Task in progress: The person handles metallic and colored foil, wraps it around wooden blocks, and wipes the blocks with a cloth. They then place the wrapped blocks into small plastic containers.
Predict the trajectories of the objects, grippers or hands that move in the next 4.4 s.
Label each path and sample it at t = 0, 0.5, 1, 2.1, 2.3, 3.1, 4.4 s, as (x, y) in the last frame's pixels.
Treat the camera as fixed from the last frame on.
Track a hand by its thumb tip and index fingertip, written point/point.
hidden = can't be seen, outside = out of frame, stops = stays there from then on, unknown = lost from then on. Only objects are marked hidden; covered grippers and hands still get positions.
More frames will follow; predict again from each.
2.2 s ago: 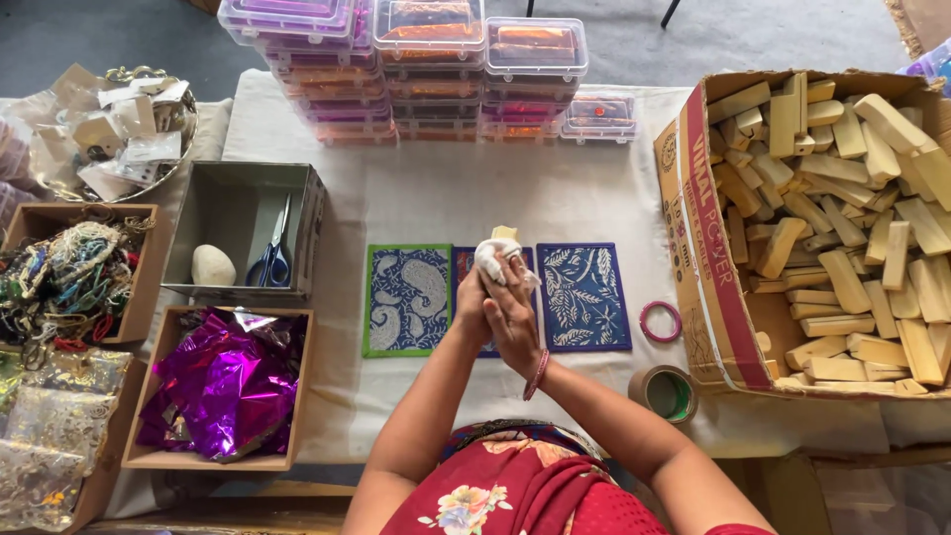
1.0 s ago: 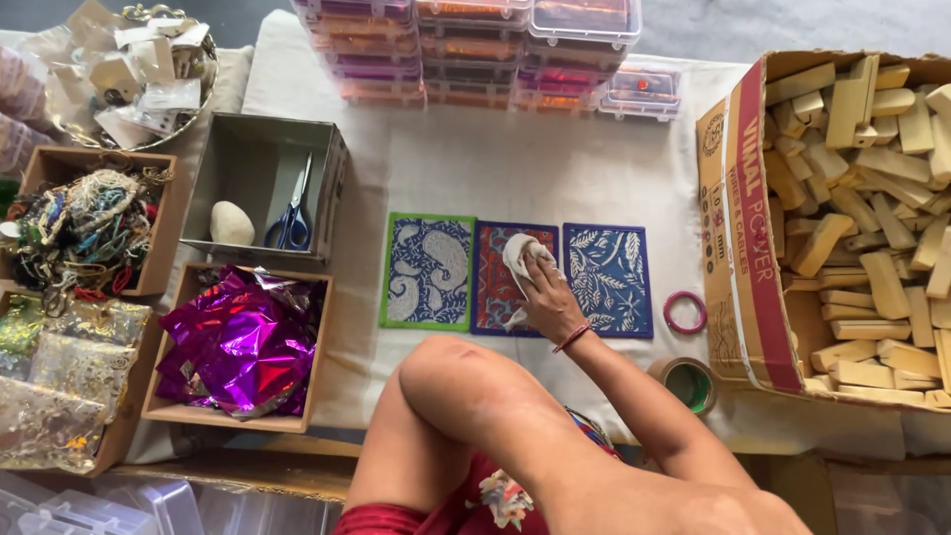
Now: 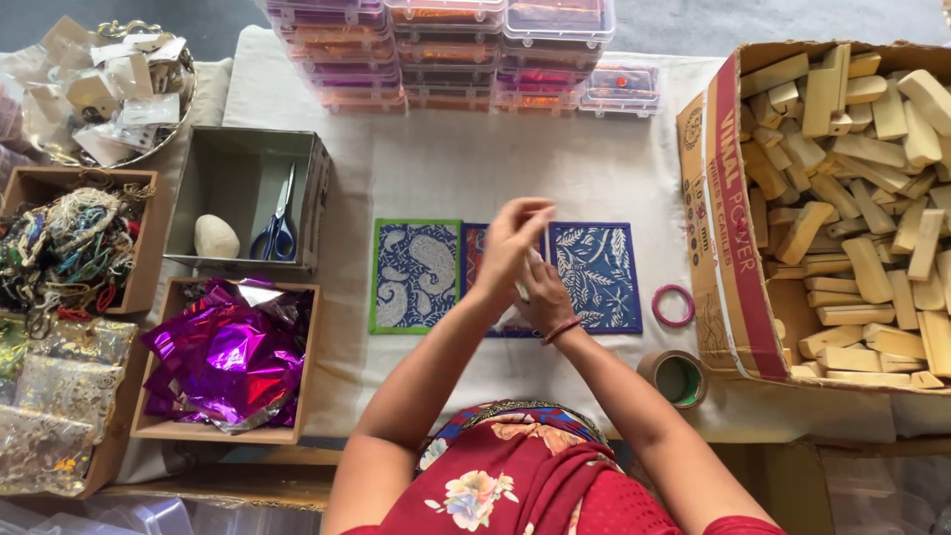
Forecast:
white cloth: (529, 270) (540, 203) (536, 234) (507, 242) (484, 298) (514, 255) (522, 252)
pair of wooden blocks: hidden (529, 276) (506, 278) (494, 257) (492, 253) hidden hidden
left hand: (544, 213)/(547, 202) (523, 254)/(524, 231) (486, 247)/(483, 231) (497, 253)/(520, 239) (472, 238)/(497, 231) (504, 252)/(521, 243) (513, 251)/(541, 247)
right hand: (510, 284)/(518, 252) (541, 235)/(533, 232) (554, 238)/(554, 228) (510, 258)/(510, 233) (496, 304)/(491, 299) (526, 246)/(533, 239) (524, 253)/(525, 224)

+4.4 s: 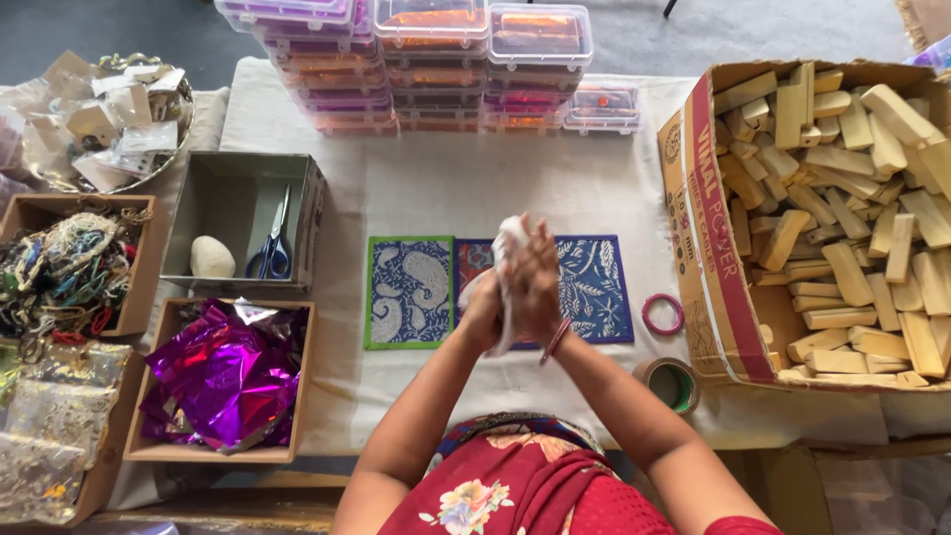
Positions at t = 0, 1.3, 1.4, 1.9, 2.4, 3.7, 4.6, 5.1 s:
white cloth: (508, 260) (513, 249) (529, 225) (516, 291) (528, 293) (550, 248) (507, 327) (510, 301)
pair of wooden blocks: hidden hidden hidden (495, 260) (519, 284) (519, 259) (478, 281) (482, 271)
left hand: (501, 261)/(527, 257) (497, 259)/(509, 241) (516, 270)/(518, 243) (484, 244)/(479, 221) (512, 255)/(530, 236) (504, 256)/(497, 245) (449, 254)/(455, 230) (468, 260)/(452, 254)
right hand: (511, 261)/(510, 234) (510, 299)/(512, 261) (526, 258)/(538, 224) (498, 297)/(504, 287) (542, 220)/(541, 211) (554, 239)/(573, 227) (503, 292)/(513, 280) (518, 281)/(527, 274)

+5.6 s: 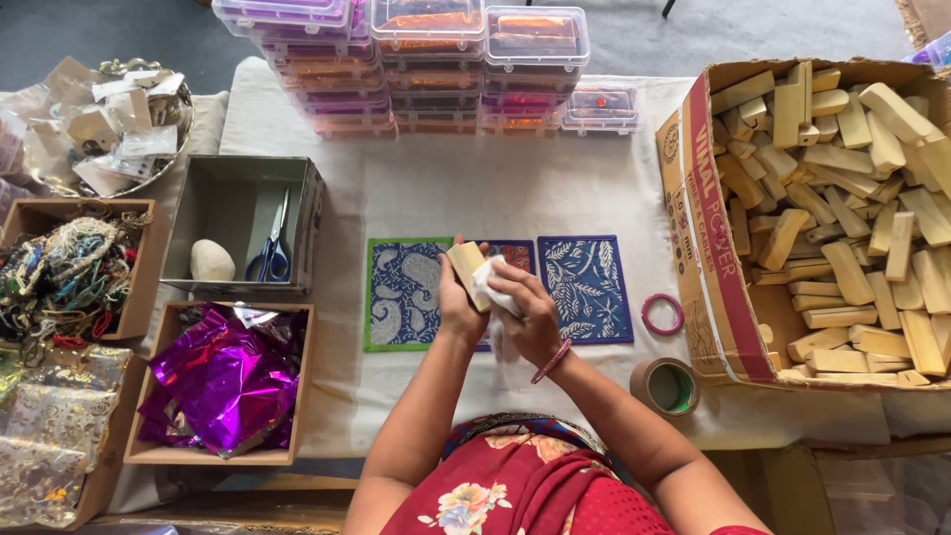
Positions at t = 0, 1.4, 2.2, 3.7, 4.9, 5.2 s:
white cloth: (492, 290) (533, 299) (485, 285) (553, 263) (600, 254) (594, 256)
pair of wooden blocks: (470, 275) (514, 261) hidden (530, 279) (508, 291) (493, 290)
left hand: (439, 254)/(464, 234) (514, 272)/(508, 251) (477, 297)/(458, 254) (533, 297)/(516, 259) (493, 311)/(469, 281) (284, 350)/(241, 355)
right hand: (494, 303)/(491, 280) (549, 241)/(553, 235) (484, 273)/(489, 247) (570, 248)/(570, 240) (564, 289)/(575, 251) (472, 300)/(471, 271)

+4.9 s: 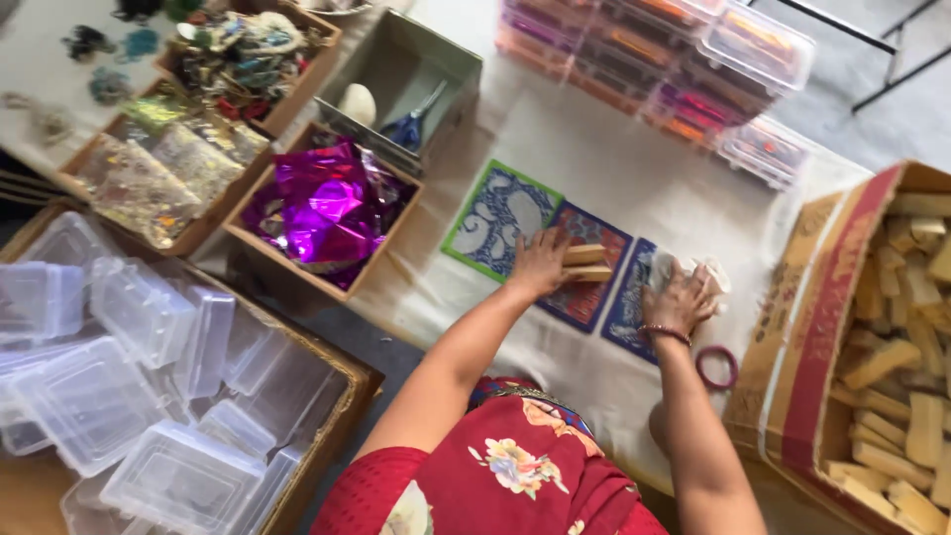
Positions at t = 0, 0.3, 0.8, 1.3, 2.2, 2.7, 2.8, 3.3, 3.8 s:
pair of wooden blocks: (585, 263) (577, 252) (569, 245) (569, 245) (569, 245) (572, 260) (572, 263) (576, 278) (531, 244)
purple and silver foil sheet: (324, 205) (324, 205) (322, 179) (355, 178) (380, 186) (479, 208) (500, 224) (534, 260) (515, 261)
left hand: (569, 269)/(564, 230) (388, 187)/(355, 169) (304, 188)/(299, 190) (307, 179)/(305, 170) (369, 181)/(364, 178) (373, 161)/(368, 146) (421, 162)/(416, 139) (527, 260)/(531, 224) (531, 257)/(522, 211)
right hand: (643, 289)/(677, 261) (561, 245)/(576, 219) (359, 208)/(355, 195) (394, 168)/(397, 167) (424, 170)/(421, 174) (544, 174)/(544, 173) (565, 189)/(563, 183) (563, 284)/(584, 227) (539, 267)/(554, 228)

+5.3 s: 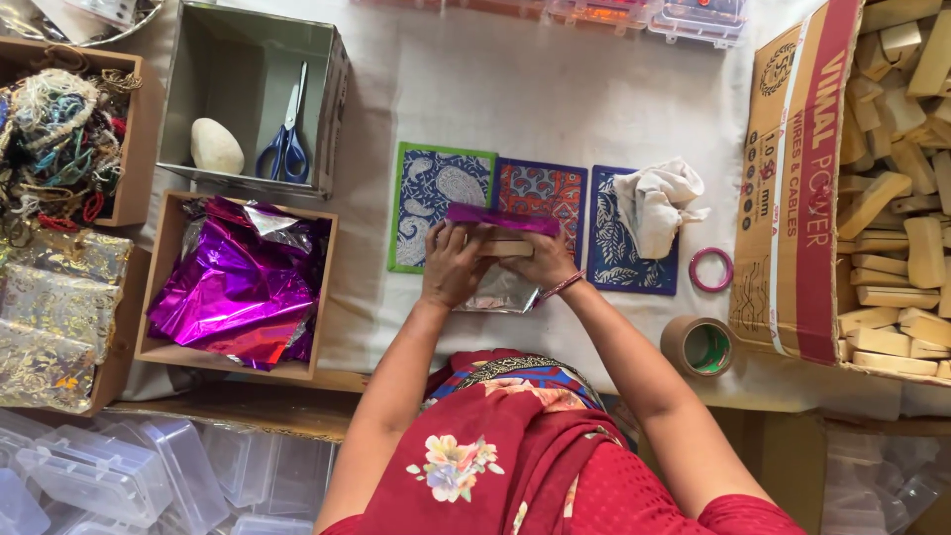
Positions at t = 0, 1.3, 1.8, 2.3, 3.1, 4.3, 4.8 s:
purple and silver foil sheet: (501, 253) (510, 251) (504, 220) (492, 220) (485, 222) (497, 232) (506, 235)
left hand: (495, 262)/(484, 230) (500, 288)/(499, 260) (485, 220)/(487, 207) (481, 219)/(479, 207) (487, 224)/(481, 201) (486, 253)/(494, 231) (491, 262)/(495, 231)
right hand: (500, 264)/(504, 227) (527, 267)/(528, 259) (529, 213)/(534, 200) (508, 240)/(501, 218) (507, 253)/(500, 224) (518, 256)/(504, 216) (514, 241)/(516, 231)

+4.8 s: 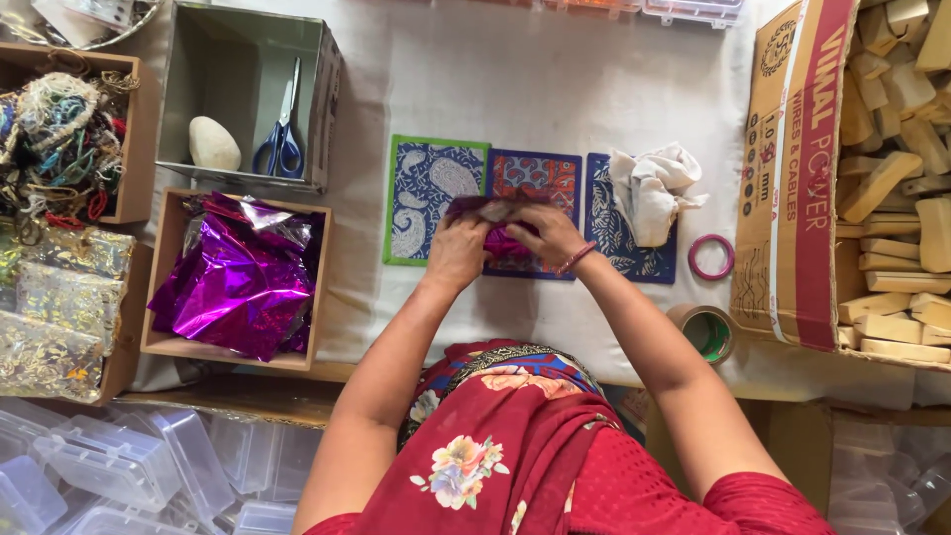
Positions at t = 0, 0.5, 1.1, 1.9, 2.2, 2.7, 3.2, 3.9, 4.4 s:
purple and silver foil sheet: (502, 227) (501, 215) (504, 216) (494, 232) (497, 233) (499, 226) (497, 200) (495, 185) (499, 195)
left hand: (488, 255)/(490, 223) (489, 257)/(493, 225) (487, 258)/(489, 229) (491, 254)/(495, 221) (488, 254)/(486, 224) (484, 238)/(478, 219) (481, 194)/(472, 195) (503, 203)/(489, 185) (491, 200)/(490, 189)
right hand: (509, 233)/(512, 224) (526, 196)/(534, 191) (534, 213)/(557, 205) (513, 263)/(506, 226) (518, 259)/(509, 221) (515, 248)/(510, 217) (516, 210)/(517, 199) (511, 188)/(523, 182) (511, 179)/(512, 172)

